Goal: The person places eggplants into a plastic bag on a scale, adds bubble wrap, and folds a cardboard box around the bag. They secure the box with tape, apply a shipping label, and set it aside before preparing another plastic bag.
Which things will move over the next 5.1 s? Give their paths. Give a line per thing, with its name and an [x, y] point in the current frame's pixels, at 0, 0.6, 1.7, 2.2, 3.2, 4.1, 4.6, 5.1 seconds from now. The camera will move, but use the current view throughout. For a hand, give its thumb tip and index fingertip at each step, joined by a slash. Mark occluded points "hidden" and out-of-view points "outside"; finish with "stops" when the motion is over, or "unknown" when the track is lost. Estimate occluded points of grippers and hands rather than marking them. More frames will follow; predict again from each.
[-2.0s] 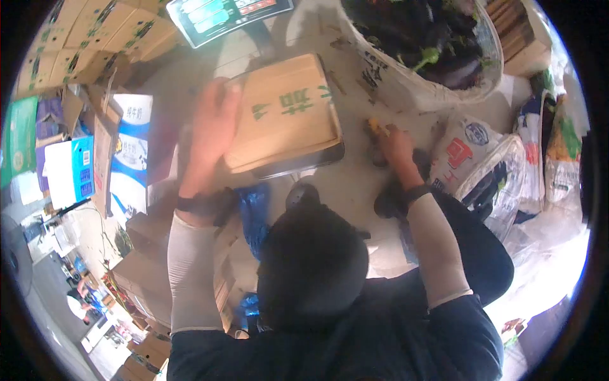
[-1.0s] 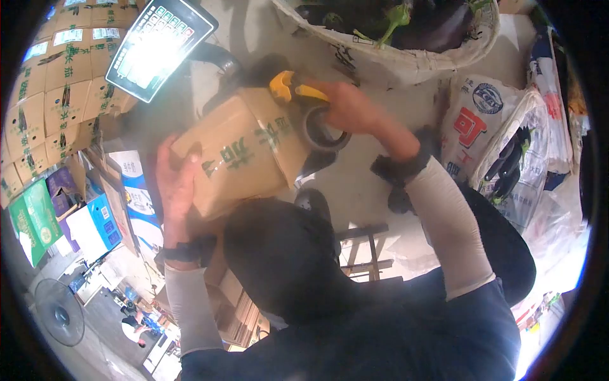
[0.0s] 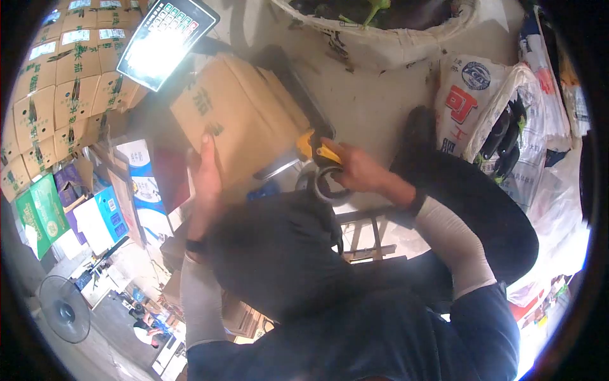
closed cardboard box with green print: [238, 122] [232, 121] [239, 131] [236, 134] [238, 136] [237, 127] [232, 132] [232, 132]
yellow tape dispenser: [324, 167] [313, 128] [316, 143] [321, 148] [319, 153] [378, 112] stops
left hand: [206, 134]/[216, 130] [198, 115]/[173, 102] [191, 112]/[176, 109] [183, 128]/[180, 131] [180, 131]/[180, 129] [180, 106]/[180, 99] [178, 112]/[175, 105] [178, 112]/[176, 105]
right hand: [340, 176]/[326, 139] [330, 134]/[309, 111] [331, 148]/[312, 133] [334, 161]/[325, 132] [324, 148]/[309, 142] [285, 127]/[281, 129] [271, 136]/[279, 138] [271, 129]/[272, 129]

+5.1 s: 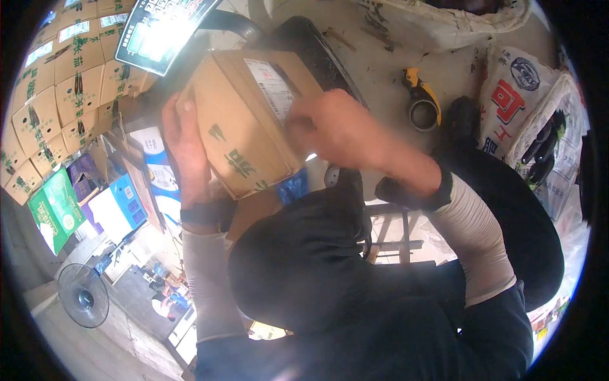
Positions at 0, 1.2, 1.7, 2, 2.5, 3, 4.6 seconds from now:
right hand: [301, 125]/[302, 124] [300, 132]/[296, 129] [303, 126]/[302, 120] [304, 118]/[303, 119] [305, 113]/[306, 115] [313, 89]/[308, 88] [296, 92]/[288, 90]

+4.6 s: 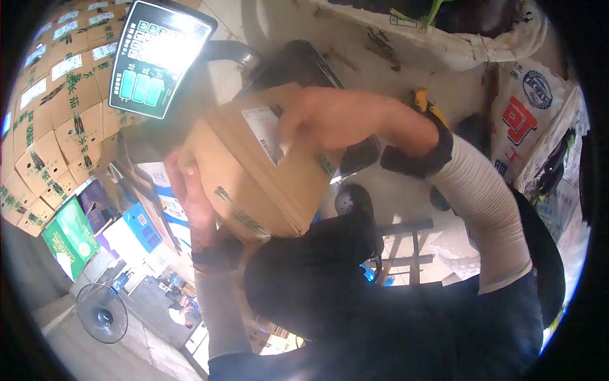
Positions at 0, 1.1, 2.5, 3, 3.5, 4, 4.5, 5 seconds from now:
closed cardboard box with green print: [262, 162] [263, 165] [222, 186] stops
white shipping label: [266, 131] [323, 48] [290, 181] [255, 272] [228, 287] [204, 299] [221, 317] [196, 356]
left hand: [186, 164]/[183, 147] [190, 158]/[183, 143] [215, 222]/[184, 176] [207, 246]/[276, 227] [337, 274]/[357, 228] [218, 314]/[144, 272] [201, 313]/[207, 311] [206, 357]/[195, 347]
right hand: [297, 152]/[289, 146] [394, 69]/[368, 33] [310, 200]/[278, 205] [249, 287]/[202, 245] [374, 136]/[351, 114] [144, 285]/[137, 233] [204, 316]/[185, 295] [201, 364]/[184, 357]

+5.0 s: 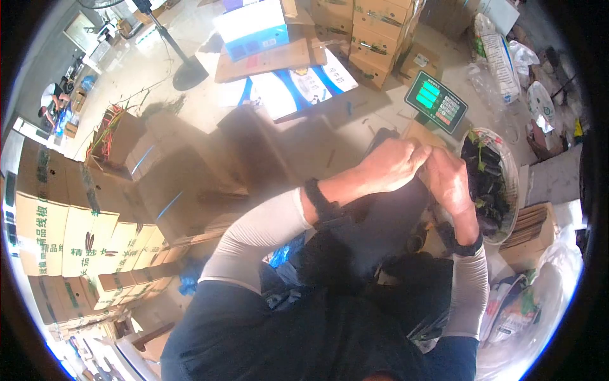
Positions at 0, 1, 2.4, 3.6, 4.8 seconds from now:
closed cardboard box with green print: [421, 138] [421, 138] [421, 138] [410, 160] [388, 139]
white shipping label: [422, 154] [203, 53] hidden hidden hidden
left hand: [420, 163]/[419, 152] [211, 44]/[213, 45] [352, 97]/[357, 83] [416, 132]/[408, 118] [363, 104]/[360, 116]
right hand: [429, 161]/[424, 143] [324, 90]/[329, 69] [456, 164]/[452, 169] [410, 194]/[406, 190] [410, 161]/[396, 165]

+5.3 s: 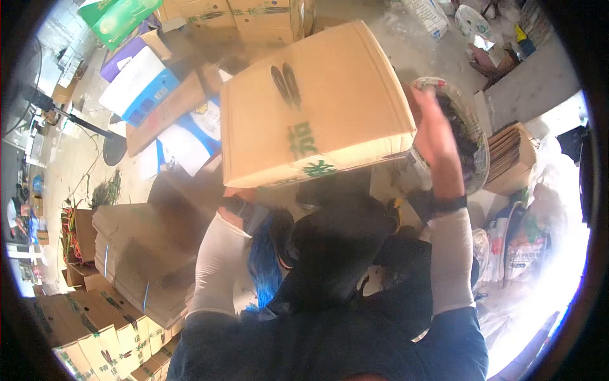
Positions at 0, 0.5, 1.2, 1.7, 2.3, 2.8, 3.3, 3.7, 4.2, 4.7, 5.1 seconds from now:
closed cardboard box with green print: [314, 110] [322, 166] [201, 118] [92, 151] [114, 163] [123, 166] stops
open empty cardboard box: [186, 195] [186, 195] [186, 195] [186, 195] [186, 195] [195, 222] [178, 208] [250, 178] [349, 143] [367, 152] [366, 149]
right hand: [419, 92]/[390, 90] [405, 142]/[382, 138] [303, 102]/[289, 82] [327, 161]/[332, 150] [339, 172]/[340, 166] [349, 211]/[348, 199] [373, 213]/[372, 198] [402, 195]/[402, 182] [430, 167]/[428, 162] [425, 149]/[431, 146] [395, 180]/[394, 168]

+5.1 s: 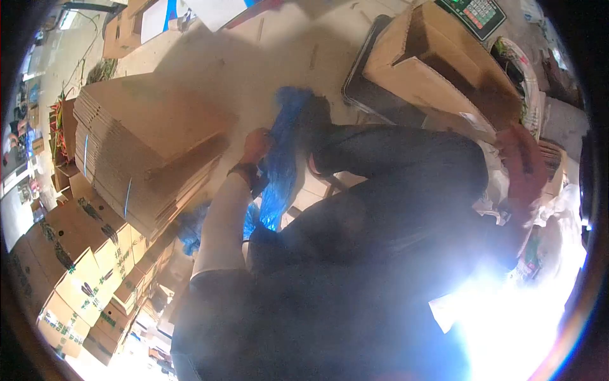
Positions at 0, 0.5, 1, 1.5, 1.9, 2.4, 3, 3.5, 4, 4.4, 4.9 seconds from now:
blue plastic bag: [277, 148] [253, 128] [233, 112] [282, 88] [388, 80] [557, 151] hidden [575, 147] [493, 81] [484, 83] [481, 56]
left hand: [276, 137]/[268, 135] [249, 117]/[246, 116] [223, 97]/[221, 95] [244, 96]/[252, 58] [312, 146]/[333, 77] [390, 116]/[387, 93] [496, 103]/[487, 88] [479, 69]/[463, 51] [414, 78]/[402, 79] [468, 62]/[477, 69] outside
right hand: [513, 140]/[512, 123] [476, 140]/[475, 122] [433, 167]/[433, 139] [359, 128]/[359, 130] [461, 25]/[426, 22] unknown

